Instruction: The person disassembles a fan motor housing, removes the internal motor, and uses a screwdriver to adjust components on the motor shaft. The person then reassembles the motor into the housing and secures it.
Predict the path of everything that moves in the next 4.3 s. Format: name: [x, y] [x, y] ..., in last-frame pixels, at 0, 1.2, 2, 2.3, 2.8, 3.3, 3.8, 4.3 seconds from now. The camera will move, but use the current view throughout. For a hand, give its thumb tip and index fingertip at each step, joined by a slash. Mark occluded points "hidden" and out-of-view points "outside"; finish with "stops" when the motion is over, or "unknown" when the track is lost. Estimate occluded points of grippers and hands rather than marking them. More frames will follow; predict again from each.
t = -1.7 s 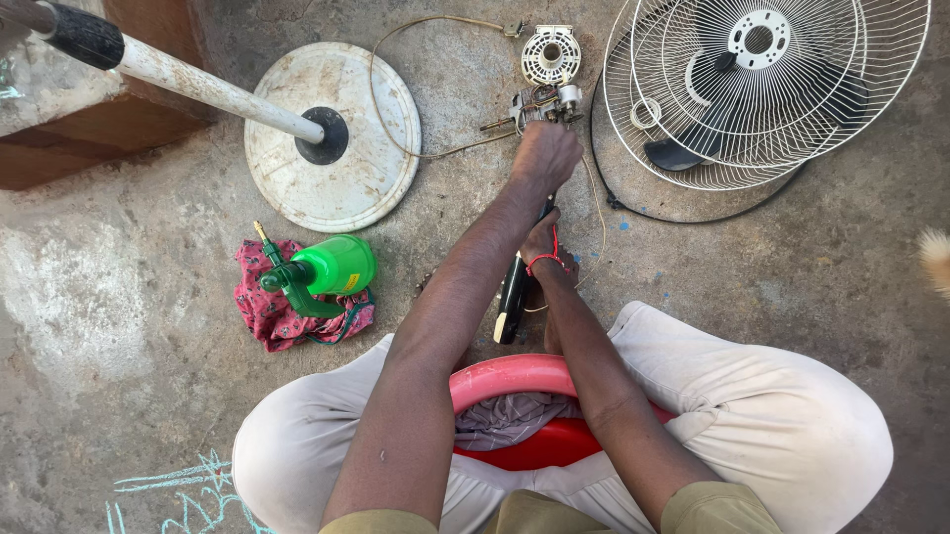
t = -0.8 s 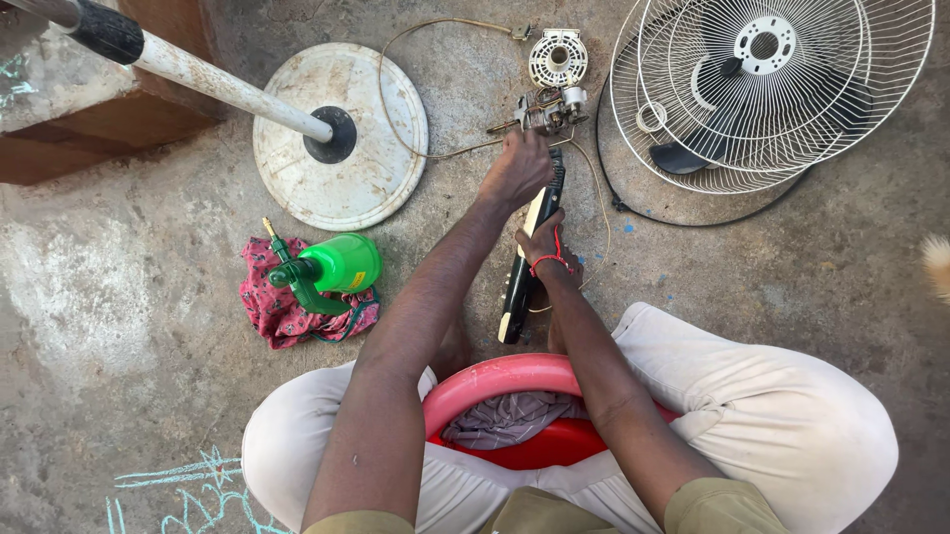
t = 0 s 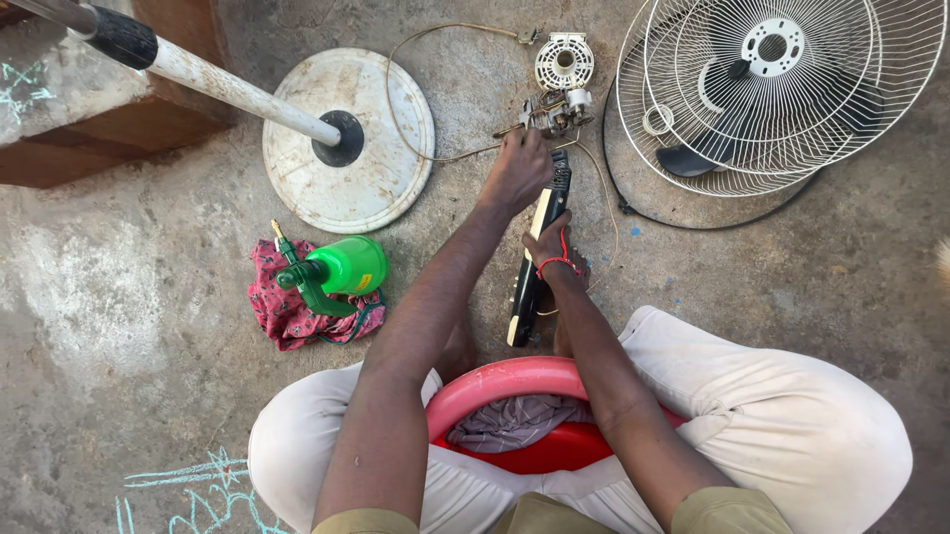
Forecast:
black and cream fan control housing: [534, 260] [533, 273] [537, 260] [534, 263] [531, 291] [538, 259] stops
left hand: [537, 166]/[524, 157] [552, 171]/[541, 176] [537, 176]/[519, 171] [546, 167]/[533, 179] [556, 197]/[539, 177] [539, 168]/[524, 158] [546, 175]/[527, 172] [546, 174]/[527, 173]

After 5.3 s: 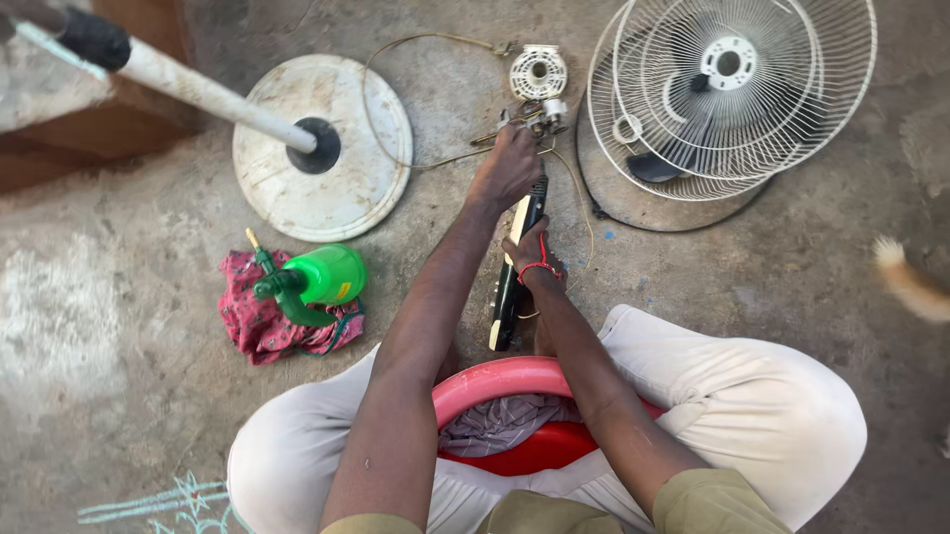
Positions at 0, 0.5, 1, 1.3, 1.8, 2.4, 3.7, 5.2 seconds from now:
right hand: [503, 238]/[553, 210] [495, 233]/[549, 210] [499, 237]/[548, 210] [498, 237]/[551, 210] [501, 238]/[549, 211] [503, 237]/[552, 211] [497, 236]/[550, 212] [512, 214]/[541, 207]

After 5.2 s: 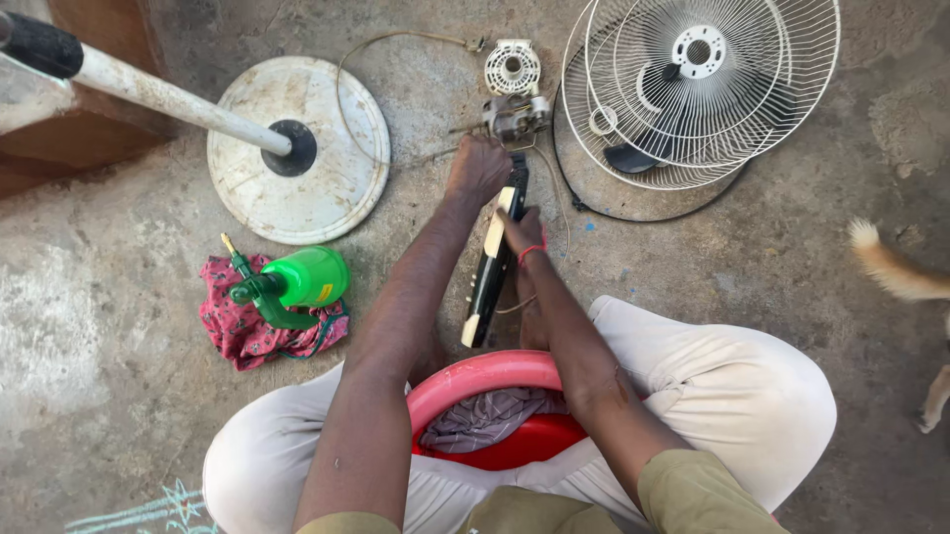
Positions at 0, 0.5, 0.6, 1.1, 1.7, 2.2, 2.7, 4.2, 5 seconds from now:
left hand: [494, 162]/[485, 164] [482, 179]/[475, 174] [480, 179]/[474, 173] [475, 169]/[477, 157] [477, 187]/[481, 177] [481, 188]/[483, 184] [481, 188]/[486, 183] [477, 184]/[474, 182] [465, 171]/[470, 156]
right hand: [494, 211]/[523, 204] [493, 193]/[508, 176] [493, 192]/[507, 174] [500, 198]/[517, 177] [499, 197]/[515, 177] [495, 203]/[516, 181] [505, 201]/[522, 180] [501, 203]/[522, 186] [499, 196]/[507, 175]

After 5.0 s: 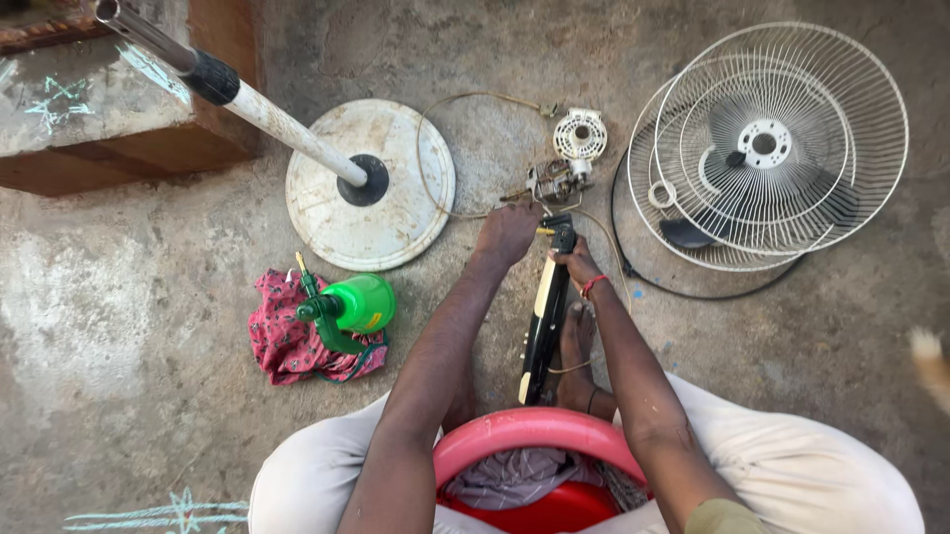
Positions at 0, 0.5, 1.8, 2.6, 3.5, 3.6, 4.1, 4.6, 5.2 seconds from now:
black and cream fan control housing: [548, 311] [544, 292] [538, 301] [537, 313] [538, 303] [539, 305] [541, 333] [536, 340] [536, 350]
left hand: [521, 225]/[527, 212] [544, 219]/[538, 211] [555, 202]/[547, 199] [547, 202]/[540, 211] [551, 206]/[542, 201] [551, 210]/[543, 205] [557, 201]/[550, 208] [566, 209]/[558, 205] [566, 202]/[560, 207]
right hand: [545, 251]/[555, 232] [548, 235]/[548, 215] [546, 216]/[548, 208] [543, 214]/[540, 214] [552, 211]/[551, 209] stops

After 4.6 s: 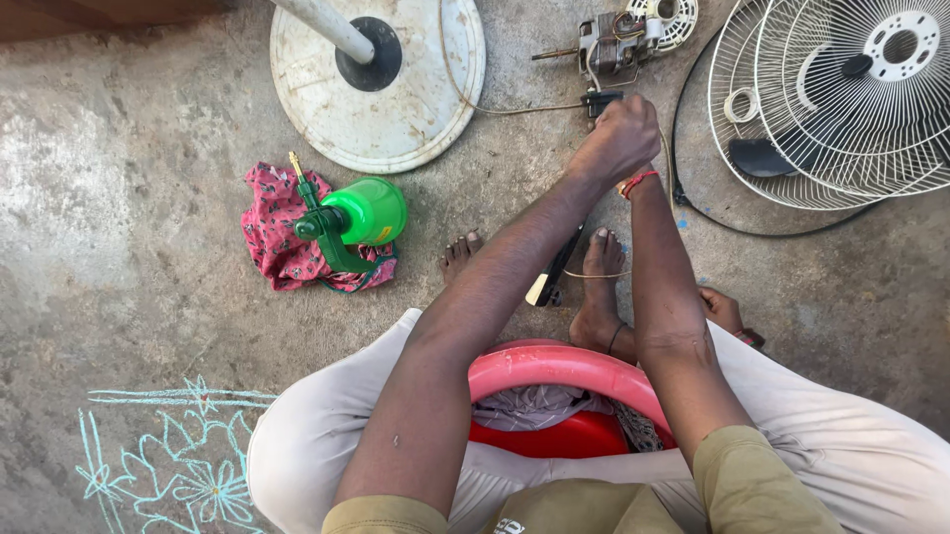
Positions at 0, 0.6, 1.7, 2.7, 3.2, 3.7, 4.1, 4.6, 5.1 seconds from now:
black and cream fan control housing: [557, 267] [555, 278] [561, 265] [569, 233] [561, 252] [557, 270] [558, 271] [560, 274] [587, 216]
left hand: [630, 125]/[621, 118] [629, 112]/[620, 118] [618, 96]/[611, 97] [614, 102]/[593, 100] [638, 102]/[624, 92] [629, 99]/[621, 93] [637, 114]/[619, 112] [649, 119]/[636, 113] [596, 86]/[602, 72]
right hand: [599, 117]/[597, 105] [603, 121]/[601, 111] [604, 120]/[603, 109] [602, 120]/[601, 108] [604, 117]/[600, 106] [603, 118]/[599, 109] [601, 118]/[595, 110] [605, 112]/[597, 105] [594, 140]/[617, 124]

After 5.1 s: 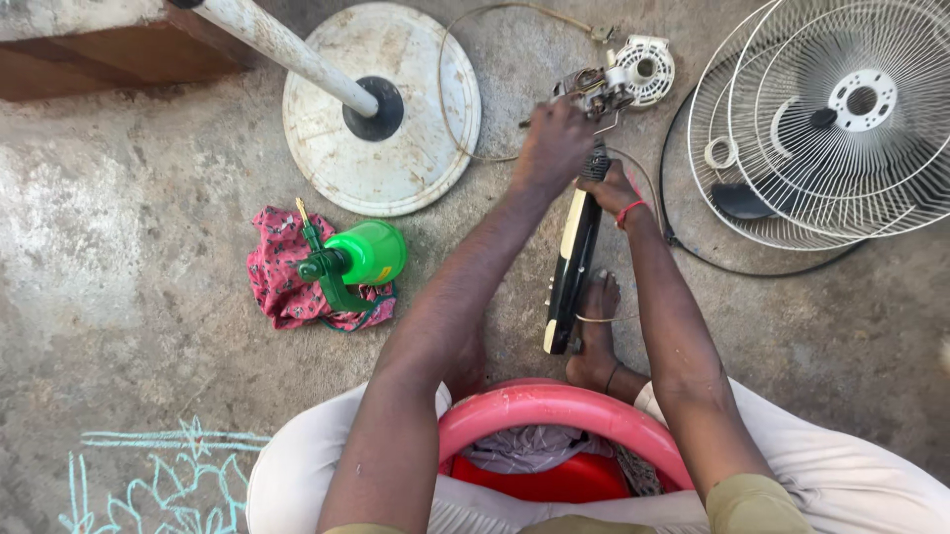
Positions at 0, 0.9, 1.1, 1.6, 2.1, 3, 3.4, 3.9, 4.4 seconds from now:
black and cream fan control housing: [573, 252] [624, 237] [627, 224] [613, 220] [608, 210] [614, 186] [620, 188] [620, 193] [621, 207]
green and yellow screwdriver: [525, 125] [521, 146] [514, 147] [497, 149] [485, 156] [490, 162] [497, 162] [504, 155] [509, 154]
metal fan motor: [597, 92] [521, 95] stops
left hand: [571, 134]/[575, 122] [501, 158]/[503, 150] [498, 161]/[495, 152] [487, 165]/[474, 152] [480, 165]/[469, 158] [483, 179]/[471, 171] [492, 177]/[482, 173] [500, 175]/[487, 166] [498, 162]/[485, 163]
right hand: [576, 182]/[597, 167] [577, 149]/[609, 118] [576, 140]/[611, 105] [567, 143]/[608, 101] [563, 148]/[599, 100] [569, 142]/[600, 90] [574, 146]/[605, 94] [576, 143]/[609, 94] [574, 150]/[609, 104]

